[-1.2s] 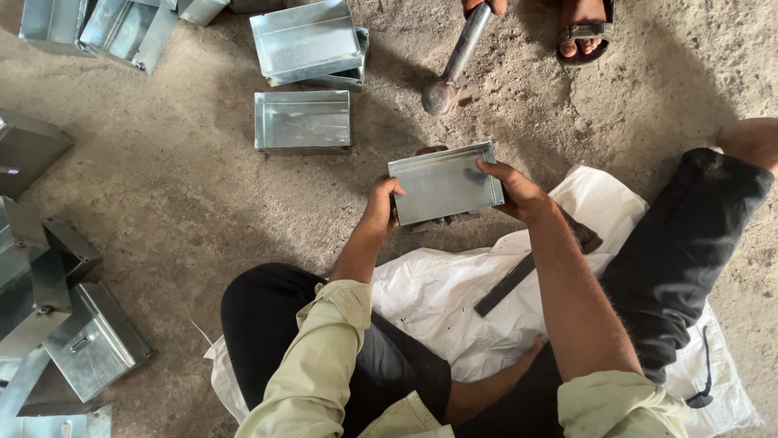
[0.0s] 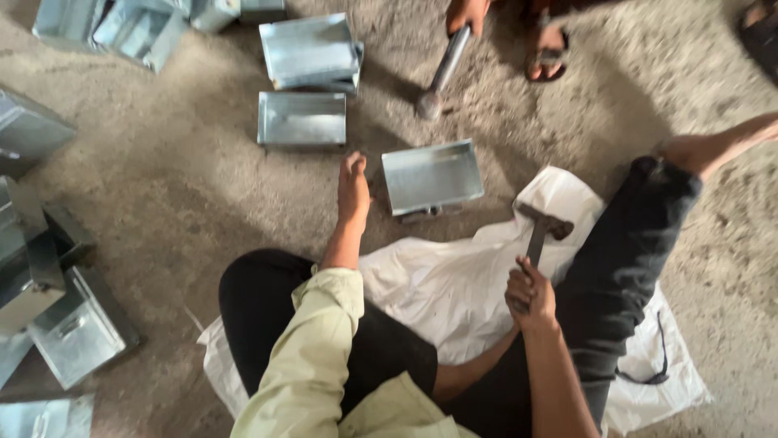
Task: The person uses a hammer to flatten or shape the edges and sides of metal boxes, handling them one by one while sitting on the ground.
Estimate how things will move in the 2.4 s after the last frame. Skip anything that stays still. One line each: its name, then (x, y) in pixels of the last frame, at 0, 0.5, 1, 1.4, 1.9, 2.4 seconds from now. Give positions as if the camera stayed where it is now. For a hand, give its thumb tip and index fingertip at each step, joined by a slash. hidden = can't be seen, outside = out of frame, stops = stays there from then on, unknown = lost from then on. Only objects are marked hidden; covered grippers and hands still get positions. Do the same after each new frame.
hammer with flat dark handle: (536, 247) (468, 212) (449, 210) stops
left hand: (361, 163)/(360, 156) (381, 172)/(364, 157) (387, 174)/(376, 157) (388, 172)/(377, 157) (366, 160)/(358, 151) (352, 153)/(347, 146)
right hand: (520, 277)/(515, 275) (483, 253)/(469, 270) (468, 244)/(457, 265) stops

